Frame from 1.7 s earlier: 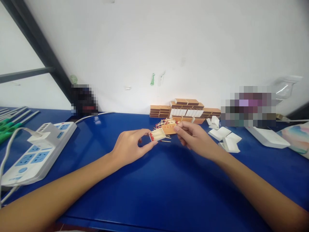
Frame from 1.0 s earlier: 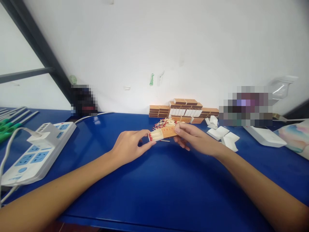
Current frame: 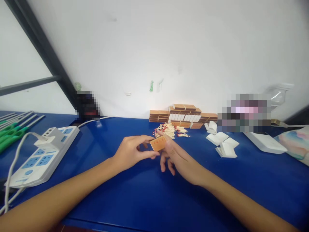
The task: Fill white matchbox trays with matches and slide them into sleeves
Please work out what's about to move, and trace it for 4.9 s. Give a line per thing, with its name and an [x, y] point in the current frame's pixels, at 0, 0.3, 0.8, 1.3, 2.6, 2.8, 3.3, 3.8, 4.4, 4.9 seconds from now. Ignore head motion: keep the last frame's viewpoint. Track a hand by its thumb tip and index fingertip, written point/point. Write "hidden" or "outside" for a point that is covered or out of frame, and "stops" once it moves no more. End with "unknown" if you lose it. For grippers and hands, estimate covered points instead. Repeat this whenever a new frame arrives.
brown matchbox sleeve: [158, 143] [159, 111] [163, 109] stops
white matchbox tray: [213, 139] [213, 139] hidden hidden [163, 156] [162, 155] [161, 155] [151, 133] [157, 148] [159, 147]
red-tipped match: [164, 146] [164, 146] [164, 146] [164, 146] [168, 146] [169, 148] [159, 154] [135, 166] [155, 152] [158, 149]
left hand: [158, 154]/[155, 141] [157, 116]/[154, 113] [164, 111]/[160, 106] [144, 135]/[145, 132] [158, 160]/[158, 153] [157, 160]/[157, 152] [158, 160]/[157, 153] [148, 138]/[147, 134] [154, 153]/[154, 146] [155, 152]/[156, 145]
right hand: [164, 144]/[155, 137] [180, 128]/[181, 131] [200, 116]/[202, 125] [207, 137]/[213, 138] [170, 146]/[173, 148] [171, 147]/[173, 151] [164, 152]/[165, 154] [147, 166]/[144, 160] [157, 152]/[154, 153] [161, 142]/[161, 144]

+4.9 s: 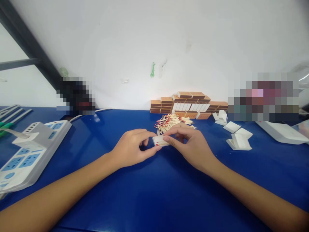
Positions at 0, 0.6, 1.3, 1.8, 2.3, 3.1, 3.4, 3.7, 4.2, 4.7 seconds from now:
white matchbox tray: [161, 140] [162, 150] stops
red-tipped match: [162, 144] [162, 154] [163, 153] [165, 154] hidden hidden hidden hidden hidden hidden
small bunch of red-tipped matches: hidden [162, 128] [174, 136] [168, 139] [164, 150] [164, 151] [165, 151] [164, 152] [164, 152] hidden
small bunch of red-tipped matches: hidden hidden hidden hidden hidden hidden hidden [188, 127] [186, 128] [165, 146]
left hand: [159, 147]/[158, 139] [159, 156]/[158, 148] [159, 156]/[160, 147] stops
right hand: [166, 135]/[165, 138] [159, 129]/[165, 133] [175, 136]/[183, 141] [169, 140]/[174, 143] [169, 149]/[170, 151] [171, 151]/[176, 156] [170, 140]/[176, 145] [192, 125]/[194, 126] [187, 128]/[194, 132] [171, 144]/[174, 148]

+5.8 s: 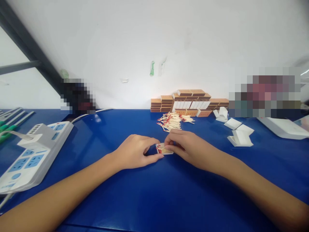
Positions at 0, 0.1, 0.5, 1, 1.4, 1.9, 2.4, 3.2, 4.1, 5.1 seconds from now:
white matchbox tray: [165, 149] [164, 149] [164, 149] [164, 148] [165, 149] [164, 144] stops
small bunch of red-tipped matches: hidden hidden hidden hidden hidden hidden hidden [175, 135] [165, 142] [165, 144]
left hand: [162, 156]/[160, 148] [162, 156]/[160, 148] [162, 156]/[159, 150] [162, 156]/[161, 148] [161, 156]/[162, 146] [160, 151]/[159, 143] [159, 150]/[159, 142] [158, 150]/[159, 141] [159, 152]/[160, 142] [160, 152]/[160, 142]
right hand: [168, 144]/[169, 149] [167, 145]/[169, 150] [162, 148]/[163, 153] [168, 143]/[167, 148] [167, 148]/[171, 151] [172, 135]/[172, 138] [187, 125]/[190, 129] [177, 134]/[184, 138] [170, 140]/[173, 142] [171, 144]/[175, 147]

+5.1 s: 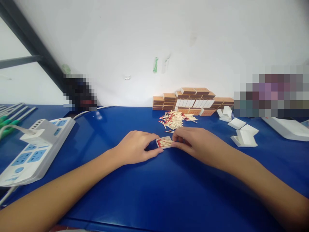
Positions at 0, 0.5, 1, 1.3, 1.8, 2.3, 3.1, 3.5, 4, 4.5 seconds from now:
right hand: [173, 143]/[177, 145] [174, 139]/[176, 143] [170, 141]/[171, 145] [169, 143]/[171, 146] [173, 145]/[173, 149] [173, 138]/[172, 142] [173, 135]/[174, 138] [168, 143]/[167, 144] [177, 131]/[179, 135] [186, 131]/[189, 135]

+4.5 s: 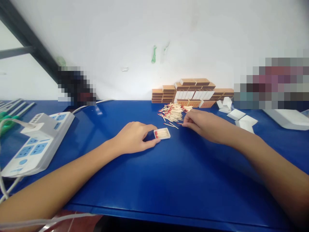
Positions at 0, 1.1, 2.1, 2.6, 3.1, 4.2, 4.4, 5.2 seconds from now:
small bunch of red-tipped matches: [181, 124] [188, 109] [167, 127] [163, 134] hidden hidden hidden hidden
small bunch of red-tipped matches: hidden hidden hidden hidden hidden [174, 116] [170, 119] [163, 133]
right hand: [184, 123]/[188, 126] [192, 108]/[195, 111] [173, 126]/[174, 129] [171, 132]/[172, 136] [175, 123]/[176, 125] [178, 117]/[181, 120] [174, 120]/[177, 123] [171, 128]/[170, 130]

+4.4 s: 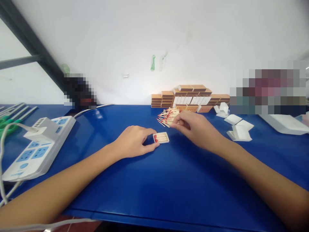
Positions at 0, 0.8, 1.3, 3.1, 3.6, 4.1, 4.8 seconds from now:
white matchbox tray: [161, 138] [162, 140] [162, 138] [162, 138] [160, 137] [160, 136] [160, 128]
brown matchbox sleeve: [225, 96] [225, 96] [225, 96] hidden [225, 94] [229, 90] [174, 123]
small bunch of red-tipped matches: [169, 124] [163, 137] hidden hidden hidden hidden hidden
left hand: [157, 144]/[159, 135] [159, 145]/[160, 138] [159, 144]/[160, 135] [158, 144]/[159, 135] [157, 143]/[157, 136] [156, 142]/[157, 134] [158, 136]/[158, 126]
right hand: [173, 125]/[176, 128] [170, 132]/[169, 134] [170, 127]/[173, 128] [201, 97]/[203, 101] [220, 95]/[225, 100] [231, 90]/[235, 96] [178, 120]/[186, 131]

